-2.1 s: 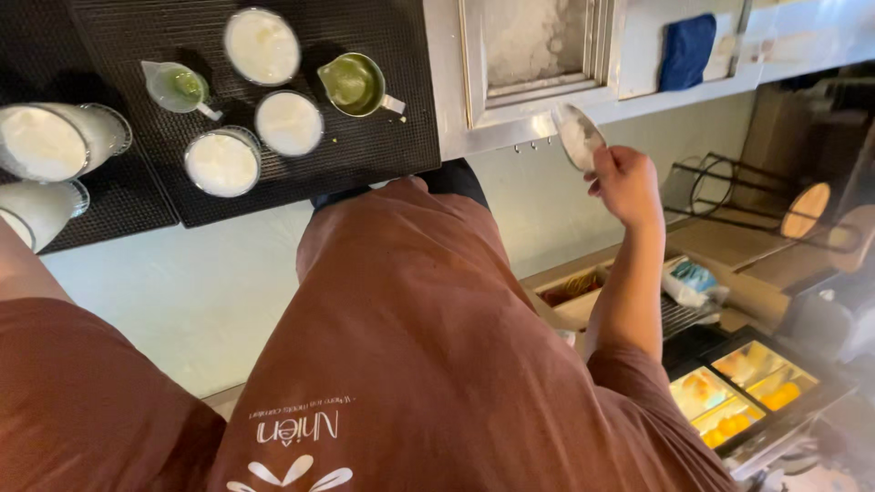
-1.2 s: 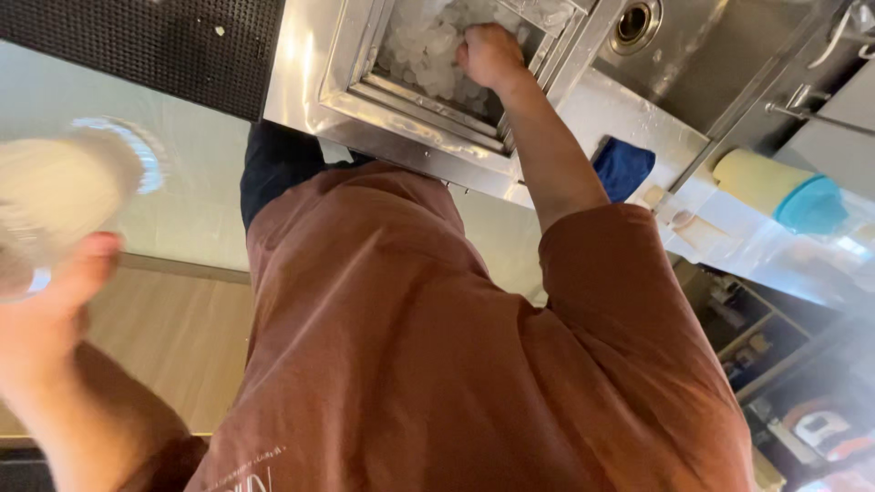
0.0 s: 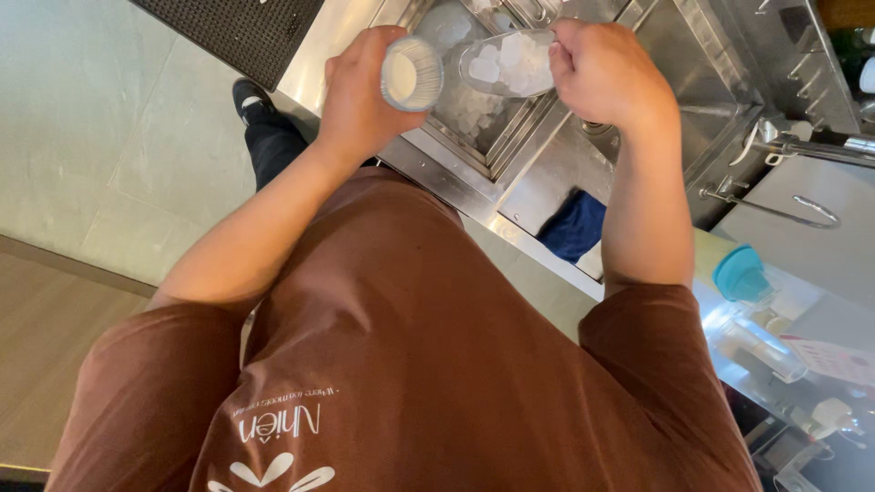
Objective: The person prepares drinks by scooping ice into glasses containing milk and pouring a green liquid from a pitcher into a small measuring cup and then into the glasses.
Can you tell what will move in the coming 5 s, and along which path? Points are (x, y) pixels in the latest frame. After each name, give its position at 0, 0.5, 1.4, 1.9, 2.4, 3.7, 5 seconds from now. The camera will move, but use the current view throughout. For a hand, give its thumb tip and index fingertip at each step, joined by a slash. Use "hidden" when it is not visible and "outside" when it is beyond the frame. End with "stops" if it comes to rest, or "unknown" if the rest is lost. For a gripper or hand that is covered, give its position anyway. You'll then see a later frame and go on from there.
metal ice scoop: (509, 64) (513, 74) (443, 92) (533, 68) (565, 68) (482, 68) (515, 105)
ribbed glass of milk: (412, 75) (454, 74) (323, 102) (448, 67) (491, 65) (401, 79) (444, 93)
left hand: (423, 106)/(403, 37) (460, 106)/(449, 33) (352, 130)/(298, 83) (446, 108)/(438, 34) (487, 103)/(481, 30) (417, 108)/(392, 45) (443, 130)/(443, 56)
right hand: (553, 49)/(563, 53) (576, 88)/(579, 71) (450, 91)/(452, 95) (581, 64)/(564, 57) (617, 84)/(622, 68) (530, 51)/(542, 59) (564, 99)/(573, 106)

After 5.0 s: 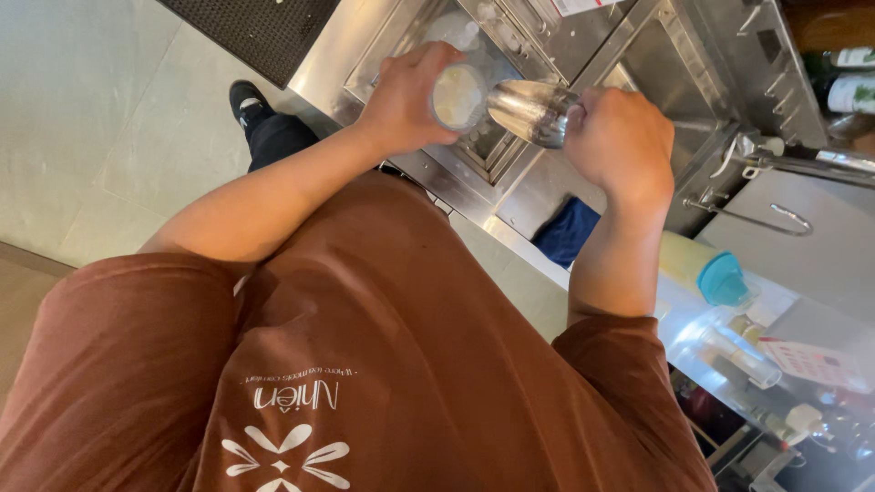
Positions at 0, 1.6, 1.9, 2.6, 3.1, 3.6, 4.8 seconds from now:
metal ice scoop: (529, 112) (458, 84) (458, 84) hidden hidden hidden hidden
ribbed glass of milk: (459, 97) hidden outside outside stops
steel pitcher: hidden outside (379, 51) (365, 191) (401, 190) (406, 153) (373, 170)
small clear plastic measuring cup: hidden outside outside outside outside (331, 88) (302, 14)
right hand: (575, 108)/(583, 116) (368, 34)/(359, 45) (388, 88)/(385, 110) (367, 233)/(344, 251) (417, 227)/(402, 249) (446, 181)/(435, 225) (413, 201)/(399, 202)

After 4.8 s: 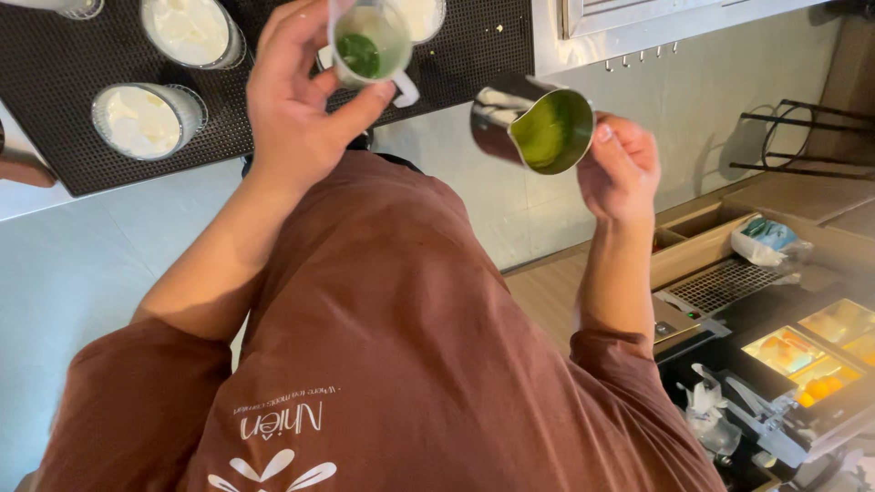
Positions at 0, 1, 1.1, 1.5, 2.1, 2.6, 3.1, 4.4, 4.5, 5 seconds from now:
steel pitcher: (541, 128) (476, 138) (474, 140) (474, 130) (476, 125) (469, 125) (468, 131) (598, 44) stops
small clear plastic measuring cup: (369, 42) (333, 49) (344, 50) (352, 53) (338, 48) (330, 46) (325, 49) (529, 37) (532, 34) (545, 29)
left hand: (391, 93)/(353, 25) (365, 87)/(320, 22) (369, 87)/(326, 25) (372, 93)/(330, 35) (364, 84)/(316, 23) (364, 83)/(320, 31) (364, 87)/(322, 34) (478, 106)/(461, 46) stops
right hand: (605, 128)/(588, 140) (526, 135)/(528, 160) (525, 135)/(523, 157) (525, 129)/(526, 155) (527, 124)/(526, 150) (520, 126)/(514, 149) (521, 121)/(524, 147) (660, 9)/(702, 51) (668, 2)/(700, 51) outside/(689, 41)

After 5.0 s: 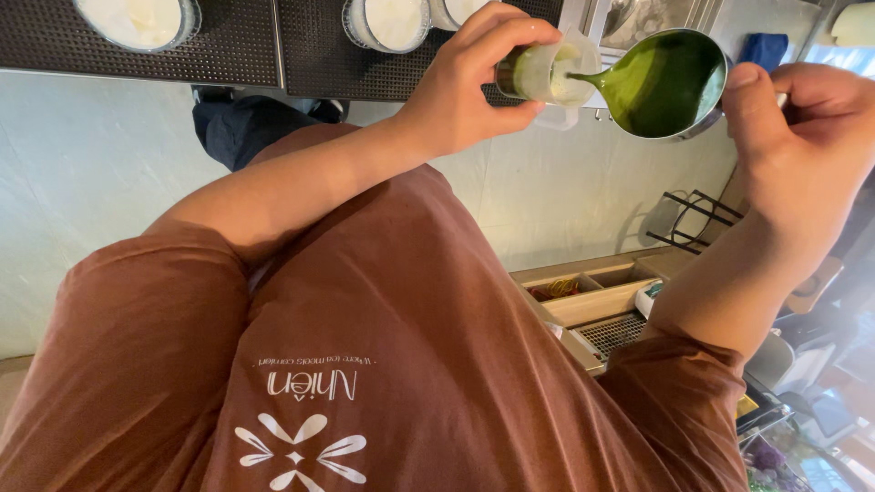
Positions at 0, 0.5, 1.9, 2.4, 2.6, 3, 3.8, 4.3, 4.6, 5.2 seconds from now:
steel pitcher: (664, 85) (665, 84) (613, 116) (601, 110) (599, 109) (607, 110) (663, 80) (668, 78) (670, 79) (662, 82)
small clear plastic measuring cup: (550, 72) (548, 73) (372, 4) (387, 11) (379, 11) (470, 82) (545, 73) stops
left hand: (536, 107)/(554, 39) (535, 107)/(552, 40) (336, 30)/outside (345, 36)/outside (345, 37)/outside (455, 109)/(459, 44) (536, 104)/(544, 44) (534, 106)/(543, 45) (537, 106)/(546, 47) (536, 108)/(544, 54)
right hand: (744, 70)/(738, 113) (743, 67)/(739, 111) (666, 126)/(655, 161) (655, 119)/(646, 158) (655, 118)/(646, 154) (676, 101)/(684, 152) (727, 72)/(740, 121) (740, 65)/(743, 109) (742, 64)/(745, 107) (735, 68)/(744, 119)

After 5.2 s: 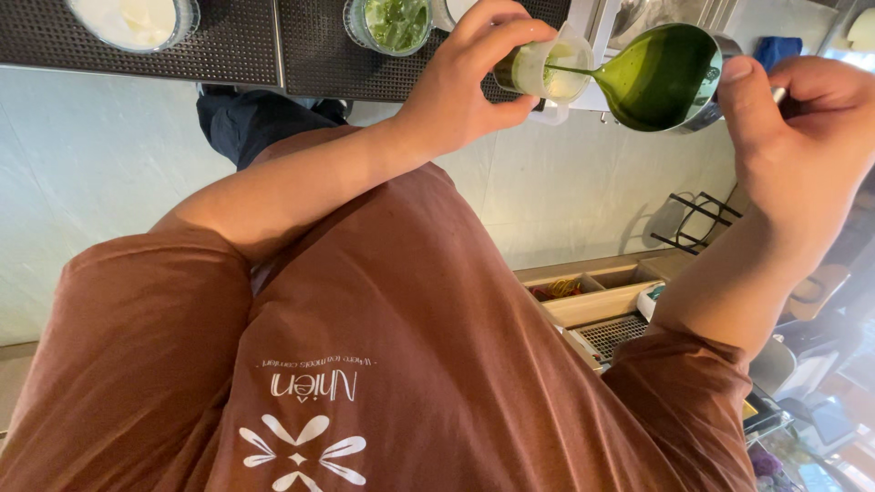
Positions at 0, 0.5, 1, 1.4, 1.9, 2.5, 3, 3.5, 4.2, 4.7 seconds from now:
steel pitcher: (663, 78) (655, 85) (646, 79) (642, 76) (649, 73) (650, 74) (663, 70) (667, 67) (664, 68) (700, 62)
small clear plastic measuring cup: (545, 68) (523, 47) (502, 46) (497, 34) (533, 68) (539, 64) (543, 63) (544, 61) (546, 59) outside
left hand: (533, 101)/(543, 43) (522, 92)/(513, 29) (511, 62)/(502, 45) (505, 42)/(509, 43) (524, 104)/(522, 41) (530, 97)/(536, 37) (533, 97)/(540, 34) (535, 97)/(542, 33) (537, 96)/(541, 34) (563, 22)/outside
right hand: (739, 65)/(745, 119) (725, 85)/(713, 126) (711, 77)/(696, 114) (708, 72)/(695, 109) (726, 61)/(728, 112) (709, 71)/(733, 108) (729, 60)/(752, 108) (735, 56)/(755, 106) (737, 55)/(742, 106) (777, 68)/(754, 118)

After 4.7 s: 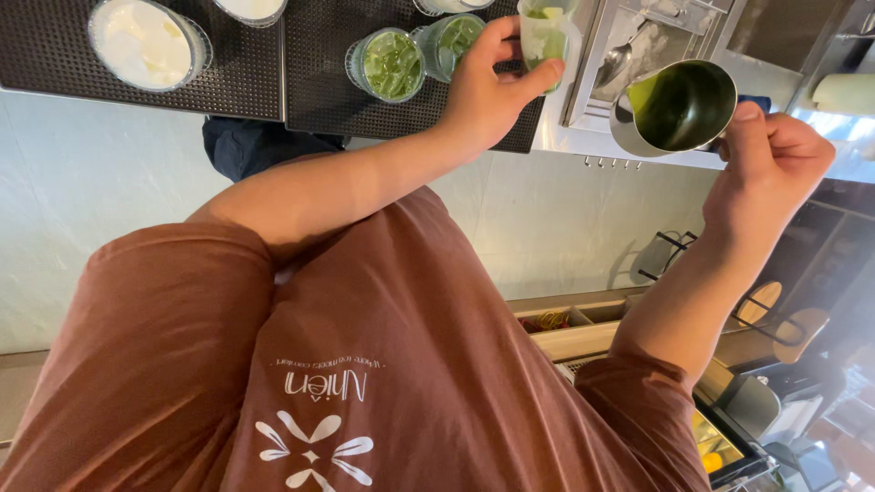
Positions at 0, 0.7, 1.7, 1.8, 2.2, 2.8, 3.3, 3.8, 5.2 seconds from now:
steel pitcher: (678, 108) (672, 111) (651, 92) (651, 91) (658, 88) (666, 84) (670, 77) (654, 70) (656, 42)
small clear plastic measuring cup: (547, 41) (533, 29) (549, 90) (550, 88) (550, 87) (551, 84) (551, 82) (538, 75) outside
left hand: (556, 68)/(536, 22) (543, 31)/(533, 25) (538, 121)/(545, 63) (538, 120)/(545, 63) (538, 117)/(545, 58) (538, 114)/(544, 57) (539, 113)/(544, 54) (527, 108)/(529, 49) outside
right hand: (746, 115)/(728, 159) (740, 113)/(719, 152) (707, 83)/(732, 129) (704, 82)/(730, 122) (717, 92)/(735, 127) (734, 100)/(748, 115) (743, 93)/(758, 104) (731, 69)/(739, 106) (733, 34)/(723, 89)

